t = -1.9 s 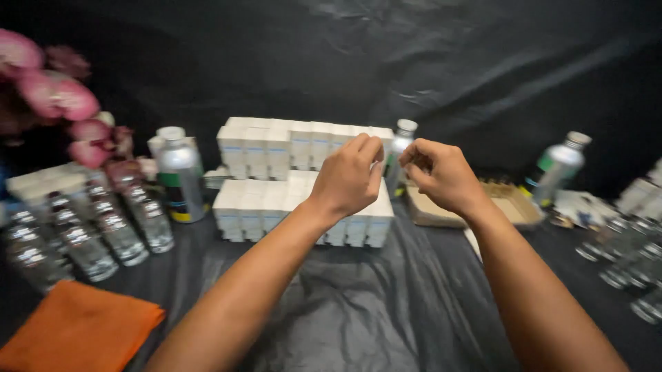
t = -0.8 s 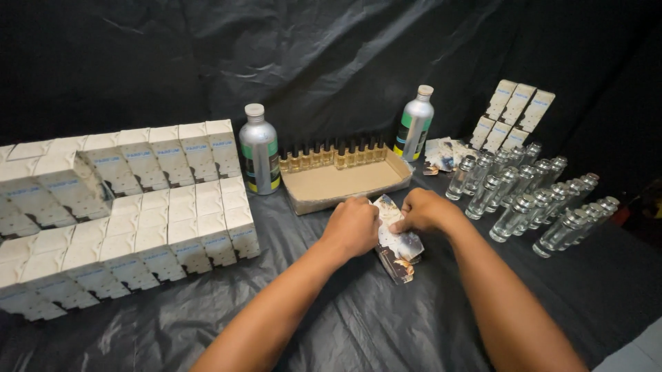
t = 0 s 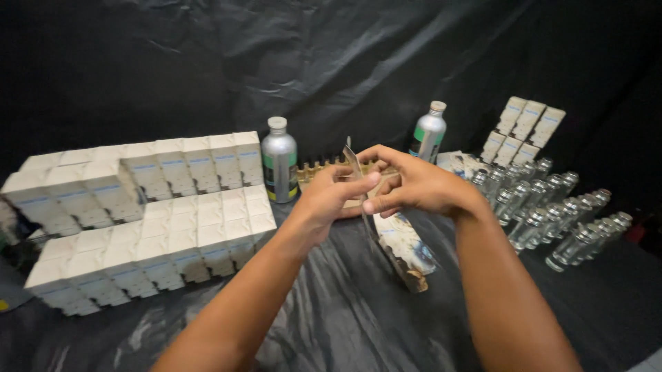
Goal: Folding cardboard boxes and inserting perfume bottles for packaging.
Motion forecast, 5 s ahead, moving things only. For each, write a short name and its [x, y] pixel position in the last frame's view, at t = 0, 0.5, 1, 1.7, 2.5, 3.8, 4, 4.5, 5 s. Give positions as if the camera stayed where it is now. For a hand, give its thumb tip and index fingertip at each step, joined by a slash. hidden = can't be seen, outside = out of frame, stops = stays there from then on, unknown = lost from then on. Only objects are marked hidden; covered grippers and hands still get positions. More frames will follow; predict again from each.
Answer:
printed cardboard perfume box: [374, 219] [301, 210] [260, 231] [221, 224] [213, 224] [219, 241] [212, 236] [225, 242] [212, 240]
left hand: [385, 170]/[356, 170] [316, 200]/[307, 182] [271, 222]/[267, 194] [228, 214]/[223, 203] [208, 210]/[210, 198] [215, 235]/[212, 216] [207, 227]/[206, 209] [224, 235]/[220, 215] [211, 233]/[206, 212]
right hand: [363, 214]/[356, 166] [304, 225]/[299, 176] [260, 231]/[256, 176] [238, 210]/[252, 165] [232, 221]/[243, 186] [241, 217]/[256, 184] [234, 239]/[246, 201] [243, 213]/[261, 184] [232, 244]/[243, 205]

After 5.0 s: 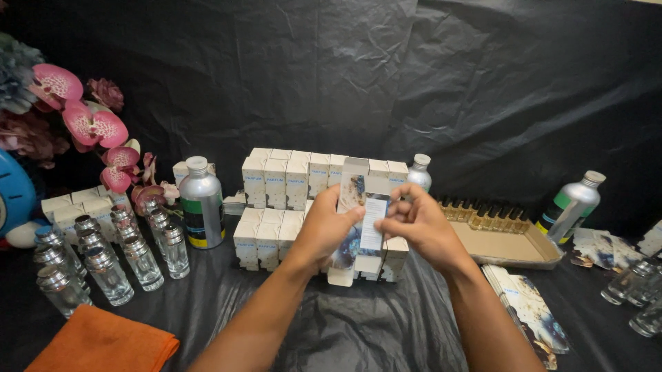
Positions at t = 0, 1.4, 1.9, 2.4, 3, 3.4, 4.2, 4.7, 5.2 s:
printed cardboard perfume box: [358, 220] [365, 202] [375, 239] [374, 208] [374, 206] [368, 200] [374, 207] [362, 197] [366, 205]
left hand: [371, 210]/[365, 195] [372, 187]/[350, 167] [380, 231]/[385, 210] [385, 185]/[384, 188] [379, 183]/[379, 192] [366, 175]/[370, 186] [377, 179]/[376, 189] [360, 172]/[360, 182] [364, 180]/[365, 191]
right hand: [375, 227]/[388, 199] [386, 219]/[394, 190] [393, 214]/[408, 173] [395, 188]/[400, 188] [388, 192]/[392, 196] [378, 211]/[384, 210] [389, 186]/[390, 191] [373, 228]/[377, 225] [380, 202]/[384, 201]

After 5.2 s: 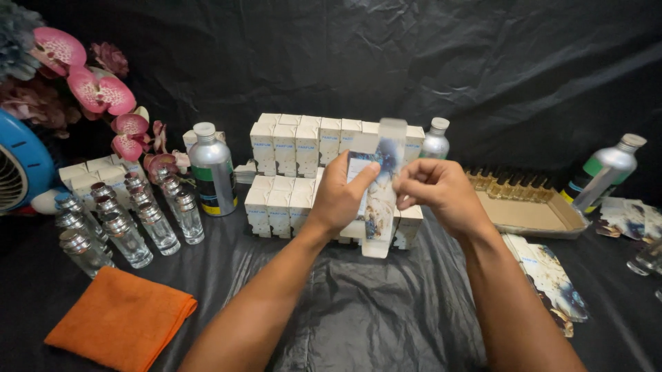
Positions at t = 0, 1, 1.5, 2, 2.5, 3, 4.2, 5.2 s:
printed cardboard perfume box: [376, 187] [378, 189] [380, 195] [380, 204] [382, 210] [383, 216] stops
left hand: [374, 162]/[376, 174] [386, 178]/[375, 161] [387, 196]/[376, 169] [390, 207]/[383, 175] [391, 214]/[383, 180] [393, 221]/[386, 186] [391, 219]/[386, 187] [388, 218]/[382, 186]
right hand: [391, 183]/[395, 183] [392, 183]/[389, 180] [397, 182]/[394, 176] [425, 143]/[414, 146] [383, 146]/[382, 149] [388, 159]/[387, 156] [396, 160]/[386, 154] [398, 162]/[386, 154]

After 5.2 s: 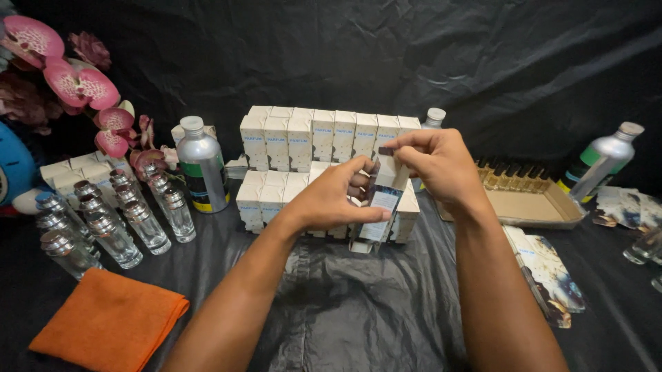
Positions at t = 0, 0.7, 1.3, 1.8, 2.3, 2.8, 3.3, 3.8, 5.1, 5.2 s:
printed cardboard perfume box: [379, 211] [379, 211] [376, 203] [373, 196] [370, 194] [370, 197] [368, 196] [366, 178] [480, 228] [482, 228]
small amber perfume bottle with black cap: [493, 181] [493, 181] [493, 181] [493, 181] [493, 181] [493, 181] [493, 181] [493, 181] [523, 181] [522, 180]
left hand: [386, 212]/[380, 180] [386, 215]/[381, 182] [384, 210]/[378, 172] [381, 204]/[370, 150] [377, 199]/[374, 148] [376, 201]/[370, 161] [377, 198]/[367, 154] [365, 176]/[340, 141] [486, 232]/[477, 211] [489, 231]/[481, 210]
right hand: [395, 156]/[384, 147] [388, 155]/[383, 148] [396, 142]/[392, 133] [405, 152]/[390, 135] [390, 162]/[384, 158] [387, 142]/[385, 144] [379, 164]/[379, 159] [383, 195]/[387, 148] [511, 182]/[501, 169] [511, 180]/[501, 165]

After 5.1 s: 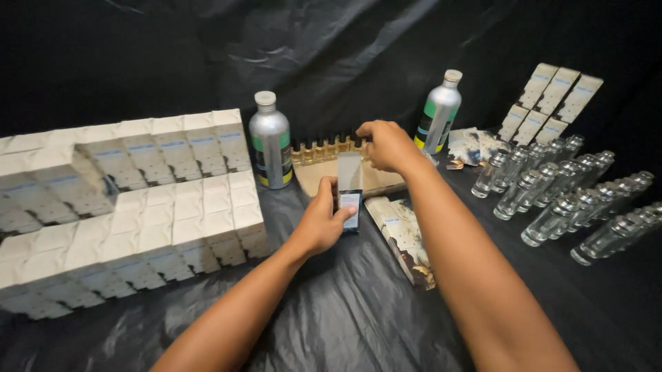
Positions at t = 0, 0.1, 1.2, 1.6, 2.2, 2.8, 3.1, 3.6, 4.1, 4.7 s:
printed cardboard perfume box: [350, 205] [351, 204] [300, 231] [217, 250] [217, 263] [212, 272] [208, 274] stops
small amber perfume bottle with black cap: [367, 149] [366, 148] [272, 61] [101, 242] hidden hidden hidden hidden hidden hidden
left hand: [355, 208]/[343, 187] [357, 206]/[347, 185] [306, 236]/[292, 213] [225, 255]/[204, 237] [227, 268]/[210, 237] [222, 279]/[185, 236] [215, 275]/[184, 238] [219, 276]/[193, 239] [219, 274]/[213, 243] [217, 276]/[216, 243]
right hand: [371, 147]/[360, 136] [370, 145]/[359, 131] [307, 38]/[307, 26] [189, 186]/[170, 172] [202, 249]/[208, 247] [175, 100]/[166, 91] [210, 199]/[203, 192] [206, 247]/[209, 215] [210, 232]/[200, 205] [187, 221]/[188, 215]

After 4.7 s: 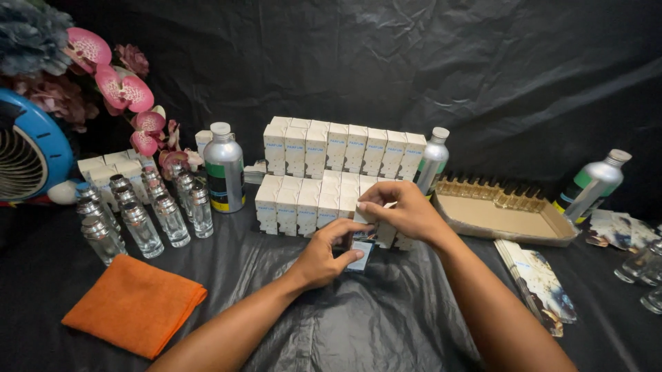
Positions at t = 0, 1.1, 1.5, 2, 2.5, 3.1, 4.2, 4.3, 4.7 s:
right hand: [361, 204]/[360, 200] [361, 207]/[357, 203] [361, 209]/[357, 205] [362, 208]/[358, 206] [369, 209]/[362, 207] stops

